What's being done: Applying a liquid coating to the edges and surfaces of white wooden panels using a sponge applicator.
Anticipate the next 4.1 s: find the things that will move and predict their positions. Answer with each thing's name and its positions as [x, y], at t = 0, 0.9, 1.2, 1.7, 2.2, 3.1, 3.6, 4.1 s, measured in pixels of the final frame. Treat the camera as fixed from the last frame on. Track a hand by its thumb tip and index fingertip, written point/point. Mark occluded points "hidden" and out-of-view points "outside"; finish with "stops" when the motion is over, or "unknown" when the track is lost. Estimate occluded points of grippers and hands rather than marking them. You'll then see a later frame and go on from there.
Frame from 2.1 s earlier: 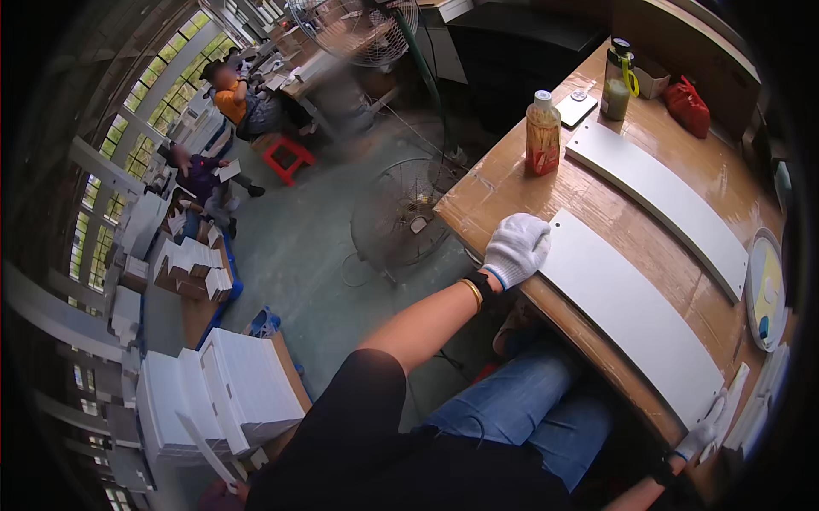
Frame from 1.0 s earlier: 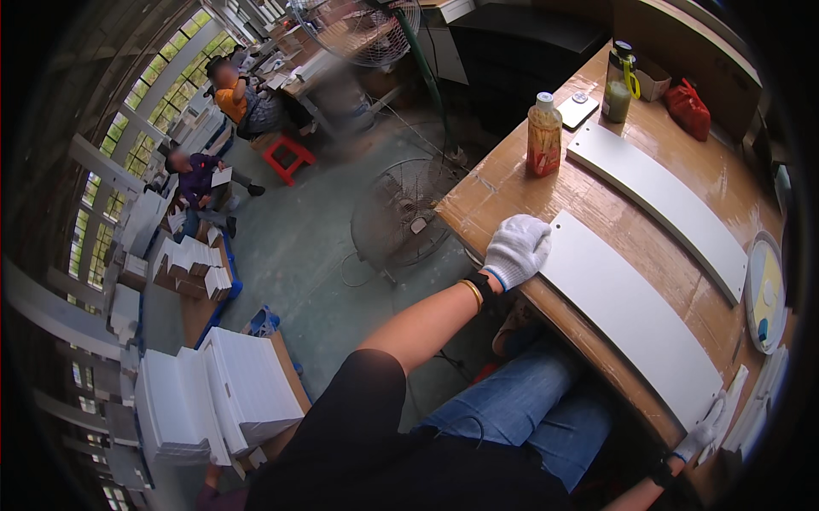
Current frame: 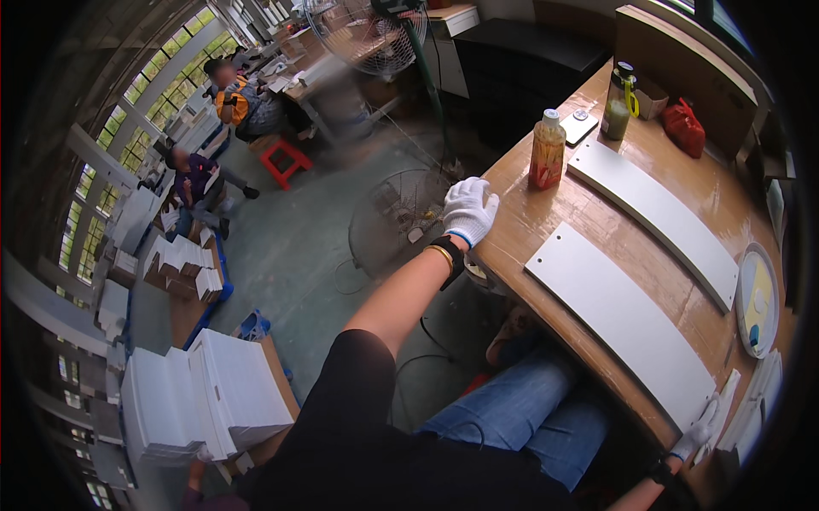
left hand: [496, 198]/[486, 185] [487, 191]/[469, 188] stops

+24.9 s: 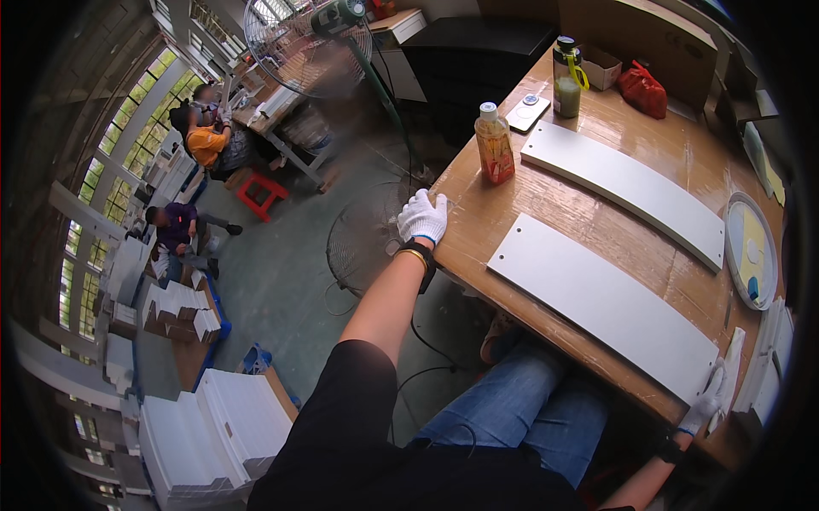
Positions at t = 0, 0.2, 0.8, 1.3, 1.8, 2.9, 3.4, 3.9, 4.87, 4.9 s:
white wooden panel with corner holes: [609, 300] [609, 300] [609, 300] [609, 300] [609, 300] [619, 302] [601, 293] [608, 315] [600, 326] [600, 326]
left hand: [441, 195]/[423, 194] [441, 195]/[423, 194] [441, 195]/[423, 194] [441, 196]/[423, 194] [439, 196]/[421, 194] [491, 247]/[481, 238] [478, 258]/[471, 256] [476, 268]/[477, 263] [475, 283]/[466, 262] [474, 283]/[465, 263]
right hand: [720, 374]/[720, 361] [720, 374]/[720, 362] [720, 374]/[719, 361] [720, 373]/[720, 361] [719, 372]/[719, 360] [711, 361]/[716, 352] [688, 362]/[704, 346] [553, 321]/[573, 290] [748, 288]/[757, 282] [747, 287]/[756, 282]

